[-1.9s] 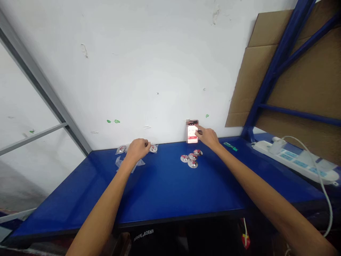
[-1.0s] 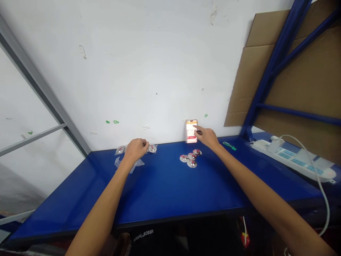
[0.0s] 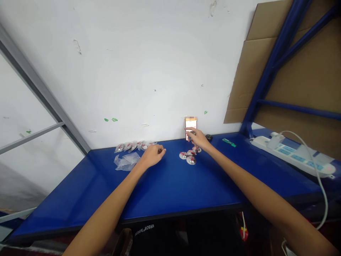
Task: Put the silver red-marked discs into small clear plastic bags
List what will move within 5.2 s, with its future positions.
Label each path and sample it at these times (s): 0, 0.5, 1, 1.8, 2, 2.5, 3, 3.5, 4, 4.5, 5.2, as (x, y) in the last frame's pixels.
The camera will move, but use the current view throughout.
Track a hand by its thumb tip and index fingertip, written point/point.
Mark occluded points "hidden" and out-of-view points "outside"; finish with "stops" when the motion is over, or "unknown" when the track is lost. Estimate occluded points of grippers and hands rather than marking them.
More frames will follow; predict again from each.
silver red-marked disc: hidden hidden hidden hidden hidden (183, 141) (176, 149) (180, 161) stops
left hand: (165, 150)/(163, 155) (162, 147)/(160, 154) (162, 148)/(159, 154) (161, 147)/(158, 155) (162, 147)/(158, 155) (168, 149)/(169, 149) (169, 148)/(169, 150) (179, 159)/(178, 159) (154, 143)/(155, 144) (152, 147)/(153, 145) (151, 145)/(151, 143)
right hand: (187, 132)/(185, 129) (190, 129)/(191, 118) (196, 129)/(194, 123) (198, 128)/(196, 122) (197, 130)/(195, 124) (181, 137)/(176, 137) (172, 144)/(172, 150) (185, 146)/(182, 144) (185, 148)/(183, 148) (192, 125)/(194, 122) (194, 120)/(198, 117)

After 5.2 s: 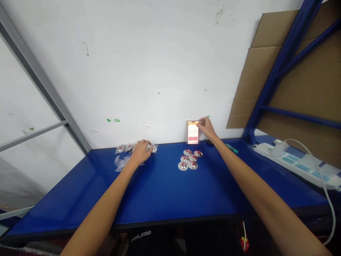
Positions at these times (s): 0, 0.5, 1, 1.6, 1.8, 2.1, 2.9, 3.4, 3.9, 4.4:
right hand: (196, 124)/(200, 121) (196, 125)/(200, 121) (197, 127)/(199, 121) (192, 144)/(199, 121) (192, 142)/(199, 121) (193, 141)/(199, 121) (193, 141)/(199, 121) (196, 135)/(199, 121) (196, 121)/(197, 121) (191, 122)/(197, 121)

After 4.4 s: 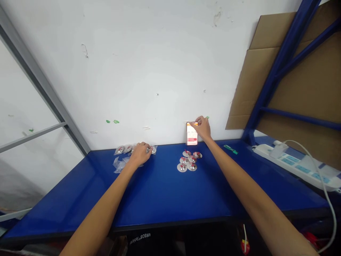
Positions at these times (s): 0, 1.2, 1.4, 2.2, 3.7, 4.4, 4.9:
small clear plastic bag: (153, 150) (153, 150) (153, 150) (153, 150) (169, 152) (169, 153) (173, 151)
silver red-marked disc: (153, 150) (153, 150) (153, 150) (153, 150) (169, 152) (169, 156) (167, 155)
left hand: (151, 149)/(150, 150) (151, 149)/(150, 150) (151, 149)/(151, 150) (150, 151)/(149, 147) (171, 156)/(170, 149) (171, 157)/(173, 155) (170, 155)/(169, 153)
right hand: (190, 123)/(196, 122) (196, 127)/(196, 122) (195, 129)/(196, 122) (191, 144)/(184, 143) (172, 151)/(172, 146) (175, 147)/(176, 149) (181, 144)/(183, 142)

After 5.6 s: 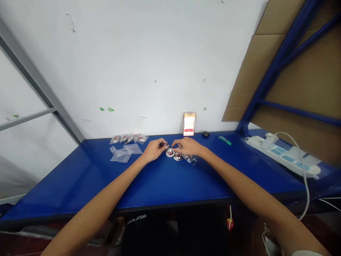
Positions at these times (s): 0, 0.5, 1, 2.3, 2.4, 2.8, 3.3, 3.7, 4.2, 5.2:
small clear plastic bag: (191, 159) (192, 154) (198, 154) (191, 153) (185, 150) (157, 143) (135, 152) stops
small clear plastic bag: (140, 139) (140, 139) (140, 139) (140, 139) (140, 139) (140, 139) (140, 139) (142, 140) (154, 133) (168, 140)
silver red-marked disc: (141, 139) (141, 139) (141, 139) (141, 139) (141, 139) (141, 139) (141, 139) (146, 136) (153, 131) (165, 135)
left hand: (167, 147)/(167, 147) (161, 140)/(161, 140) (168, 143)/(169, 144) (168, 146)/(168, 147) (172, 148)/(173, 149) (155, 141)/(154, 139) (136, 140)/(140, 139) (145, 140)/(143, 141) (153, 128)/(155, 132) (164, 134)/(164, 136)
right hand: (172, 151)/(173, 147) (176, 144)/(175, 143) (173, 145)/(173, 144) (178, 135)/(178, 137) (176, 136)/(174, 134) (174, 139)/(173, 133) (179, 137)/(175, 135) (177, 141)/(171, 138) (171, 141)/(168, 137) (169, 137)/(166, 138)

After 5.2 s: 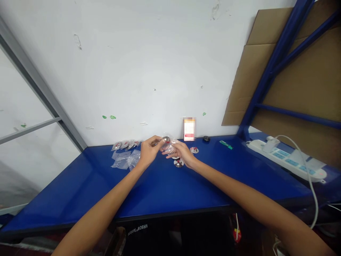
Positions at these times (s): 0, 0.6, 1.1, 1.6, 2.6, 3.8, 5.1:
small clear plastic bag: (168, 146) (162, 142) (163, 144) (163, 145) (134, 172) stops
silver red-marked disc: (166, 142) (161, 142) (163, 149) (167, 152) (174, 146) (179, 150) hidden
left hand: (165, 140)/(165, 142) (158, 134)/(161, 136) (158, 135)/(160, 139) (157, 133)/(159, 136) (146, 143)/(150, 144) (176, 158)/(176, 160) (137, 144)/(138, 146)
right hand: (170, 143)/(167, 144) (165, 151)/(162, 150) (163, 151)/(161, 152) (164, 150)/(160, 152) (173, 139)/(172, 147) (185, 141)/(183, 143) (188, 144)/(184, 144)

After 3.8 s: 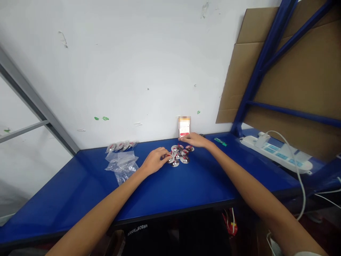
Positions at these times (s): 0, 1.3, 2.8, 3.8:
small clear plastic bag: (130, 145) (131, 145) (157, 145) (142, 138)
silver red-marked disc: (130, 145) hidden (156, 145) (166, 146)
left hand: (172, 157)/(171, 159) (132, 145)/(133, 147) (161, 145)/(161, 142) (135, 130)/(139, 130)
right hand: (180, 140)/(178, 142) (183, 143)/(180, 143) (166, 146)/(164, 143) (163, 148)/(164, 150)

